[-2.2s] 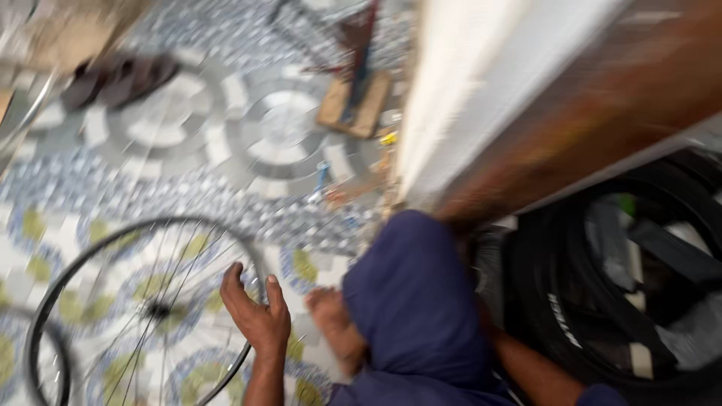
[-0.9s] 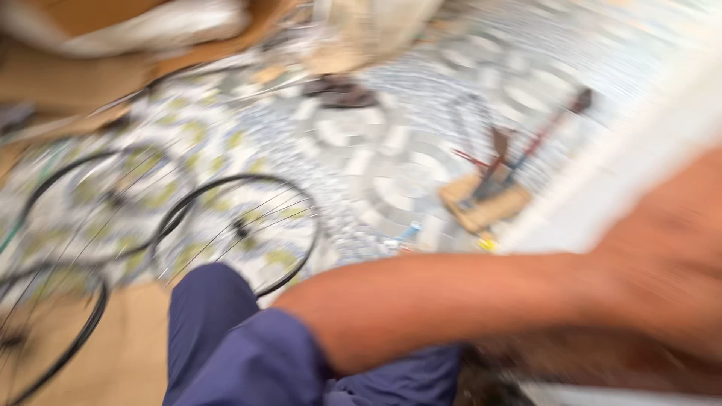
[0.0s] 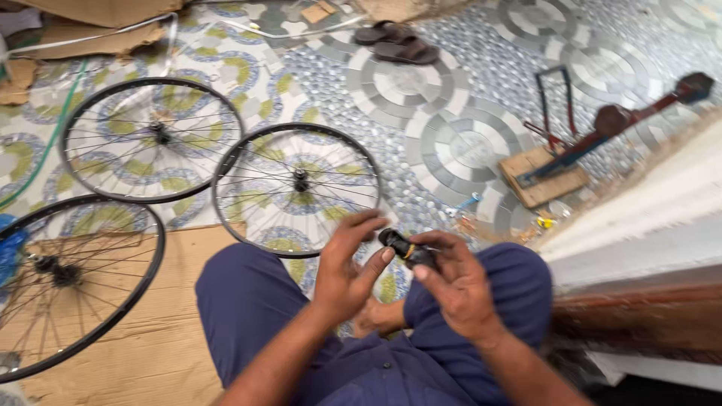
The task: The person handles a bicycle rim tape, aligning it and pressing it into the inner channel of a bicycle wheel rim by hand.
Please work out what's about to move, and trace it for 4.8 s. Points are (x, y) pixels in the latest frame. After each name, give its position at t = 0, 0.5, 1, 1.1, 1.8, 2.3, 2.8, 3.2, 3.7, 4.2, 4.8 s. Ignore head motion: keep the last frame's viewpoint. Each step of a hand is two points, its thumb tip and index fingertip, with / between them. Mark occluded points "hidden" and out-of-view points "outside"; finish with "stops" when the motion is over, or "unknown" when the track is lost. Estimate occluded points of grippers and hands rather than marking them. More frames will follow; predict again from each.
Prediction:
bundle of black rim tapes: (406, 248) (316, 183) (314, 188) (315, 188) (334, 170) (331, 193) (315, 198) (314, 203) (315, 211) (304, 192) (279, 186)
yellow rubber band: (410, 251) (321, 185) (317, 189) (317, 191) (76, 271) hidden hidden hidden hidden hidden hidden
left hand: (387, 252)/(381, 229) (314, 199)/(306, 186) (314, 193)/(309, 189) (312, 192)/(307, 191) (106, 267)/(106, 273) (322, 196)/(317, 185) (279, 209)/(271, 201) (312, 207)/(298, 195) (317, 216)/(298, 199) (274, 203)/(278, 200) (240, 170)/(253, 171)
right hand: (421, 268)/(420, 240) (335, 209)/(333, 185) (332, 204)/(323, 192) (333, 204)/(323, 192) (350, 177)/(345, 165) (332, 210)/(322, 191) (331, 207)/(325, 193) (331, 211)/(321, 196) (336, 186)/(333, 190) (344, 162)/(346, 158) (326, 203)/(320, 176)

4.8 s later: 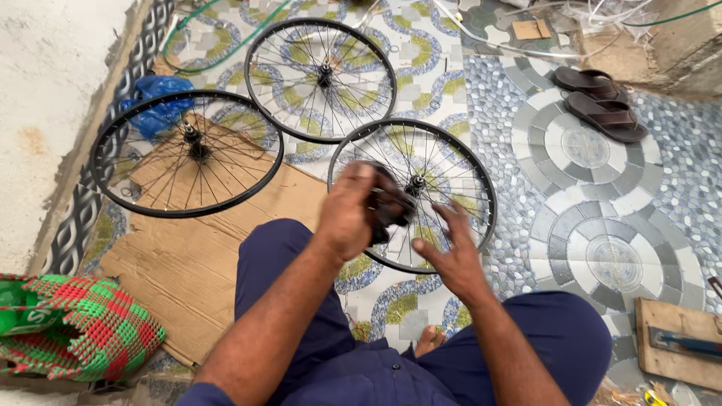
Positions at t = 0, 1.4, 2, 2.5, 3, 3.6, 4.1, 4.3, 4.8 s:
bundle of black rim tapes: (386, 206) (395, 232) (403, 189) (402, 182) (434, 173) (373, 197) (440, 176) (460, 196) (421, 201)
left hand: (364, 169)/(375, 177) (397, 197)/(403, 185) (329, 134)/(323, 126) (255, 128)/(259, 135) (234, 134)/(247, 139) (365, 101)/(380, 106) (352, 184)/(355, 156) (318, 181)/(317, 160) (360, 126)/(369, 139)
right hand: (420, 243)/(435, 212) (440, 267)/(438, 244) (518, 212)/(523, 200) (575, 206)/(574, 190) (668, 175)/(665, 177) (496, 244)/(510, 207) (551, 184)/(550, 169) (624, 201)/(622, 195) (540, 226)/(543, 211)

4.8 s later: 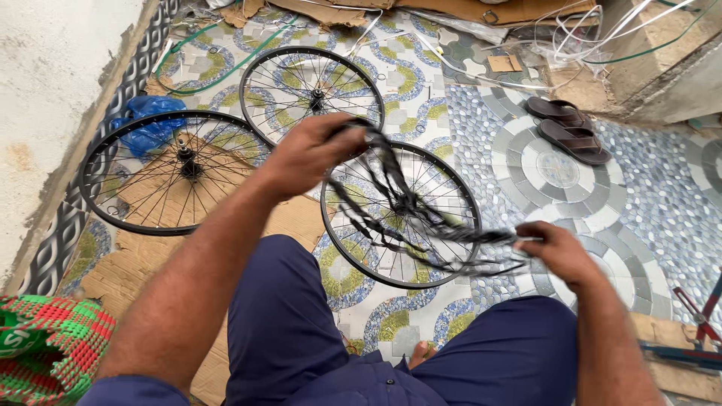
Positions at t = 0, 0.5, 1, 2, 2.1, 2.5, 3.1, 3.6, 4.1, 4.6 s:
bundle of black rim tapes: (412, 209) (390, 194) (394, 187) (378, 164) (377, 164) (376, 193) (373, 190) (387, 187) (460, 196) (448, 189)
left hand: (362, 134)/(368, 147) (443, 118)/(434, 133) (408, 98)/(404, 118) (318, 109)/(295, 113) (322, 107)/(296, 117) (391, 134)/(355, 122) (396, 123)/(361, 107) (283, 144)/(274, 141) (348, 201)/(344, 154) (370, 215)/(370, 199)
right hand: (520, 236)/(522, 223) (377, 242)/(391, 198) (384, 229)/(387, 206) (471, 204)/(459, 208) (472, 202)/(462, 204) (413, 242)/(420, 204) (373, 238)/(375, 224) (481, 204)/(473, 207) (496, 183)/(489, 156) (530, 172)/(527, 163)

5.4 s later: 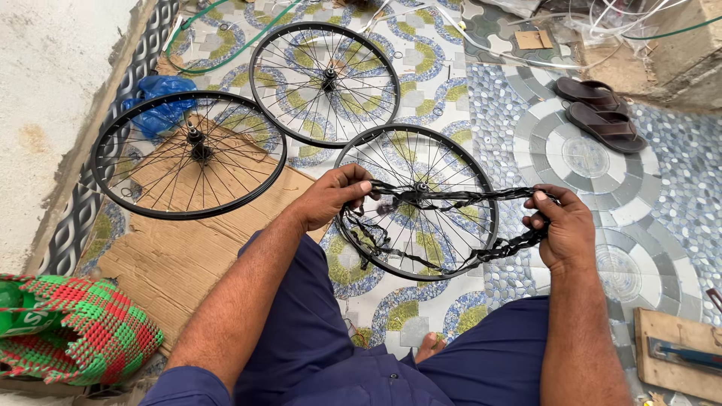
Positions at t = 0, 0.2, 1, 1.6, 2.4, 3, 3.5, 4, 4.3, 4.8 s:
bundle of black rim tapes: (451, 203) (459, 202) (456, 224) (429, 229) (456, 188) (460, 215) (457, 227) (446, 230) (439, 225) (395, 210)
left hand: (368, 186)/(372, 185) (369, 193)/(367, 186) (429, 226)/(432, 218) (470, 208)/(476, 179) (279, 140)/(281, 130) (307, 182)/(297, 177) (286, 188)/(275, 181) (266, 195)/(254, 189) (255, 194)/(247, 190) (238, 184)/(242, 183)
right hand: (539, 194)/(538, 189) (530, 193)/(529, 185) (489, 205)/(484, 198) (453, 219)/(450, 198) (641, 207)/(645, 205) (659, 235)/(657, 238) (658, 247)/(657, 247) (661, 245)/(640, 249) (635, 223)/(614, 235) (552, 223)/(555, 213)

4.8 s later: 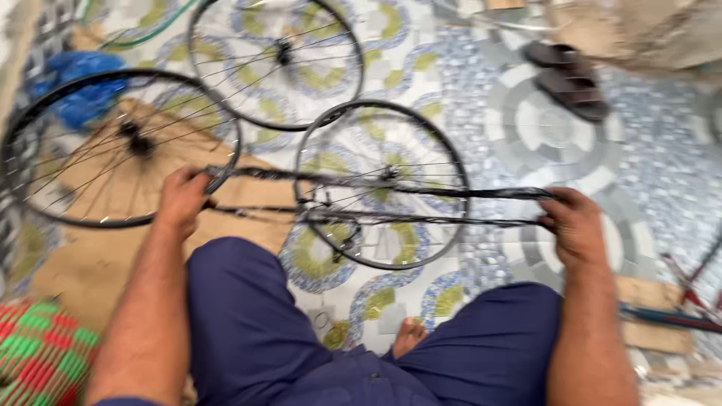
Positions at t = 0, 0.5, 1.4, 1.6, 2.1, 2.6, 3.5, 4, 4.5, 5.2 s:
bundle of black rim tapes: (378, 200) (399, 208) (390, 200) (396, 212) (397, 216) (278, 223) (150, 259) stops
single black rim tape: (338, 231) (338, 231) (338, 231) (338, 231) (338, 231) (338, 231) (325, 199) (371, 167) (373, 188) (372, 216)
left hand: (208, 176)/(212, 174) (358, 186)/(368, 169) (182, 164)/(184, 157) (183, 180)/(185, 166) (186, 189)/(183, 175) (101, 163)/(106, 166) (315, 197)/(321, 161) (214, 134)/(210, 127) (175, 155)/(178, 166) (218, 224)/(217, 190)
right hand: (545, 205)/(548, 194) (445, 207)/(446, 177) (571, 213)/(571, 203) (578, 222)/(572, 216) (576, 219)/(572, 218) (420, 242)/(417, 219) (356, 216)/(357, 207) (544, 175)/(548, 165) (554, 190)/(572, 191) (515, 189)/(514, 182)

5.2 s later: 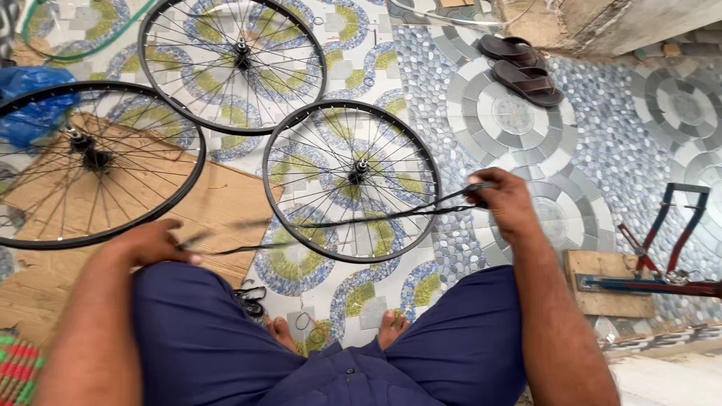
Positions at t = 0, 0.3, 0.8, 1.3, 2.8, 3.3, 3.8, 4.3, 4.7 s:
single black rim tape: (338, 226) (355, 252) (329, 239) (314, 267) (298, 212) (292, 211) (362, 239) (387, 221) (403, 224)
left hand: (178, 249)/(175, 213) (303, 266)/(323, 201) (342, 256)/(331, 188) (321, 222)/(320, 208) (175, 162)/(176, 164) (128, 151)/(125, 149) (346, 247)/(351, 236) (325, 282)/(328, 284) (328, 294)/(324, 295)
right hand: (473, 187)/(471, 180) (377, 214)/(375, 206) (337, 244)/(331, 214) (351, 252)/(344, 245) (428, 251)/(426, 247) (443, 254)/(445, 265) (382, 225)/(374, 216) (459, 149)/(461, 150) (488, 140)/(492, 142)

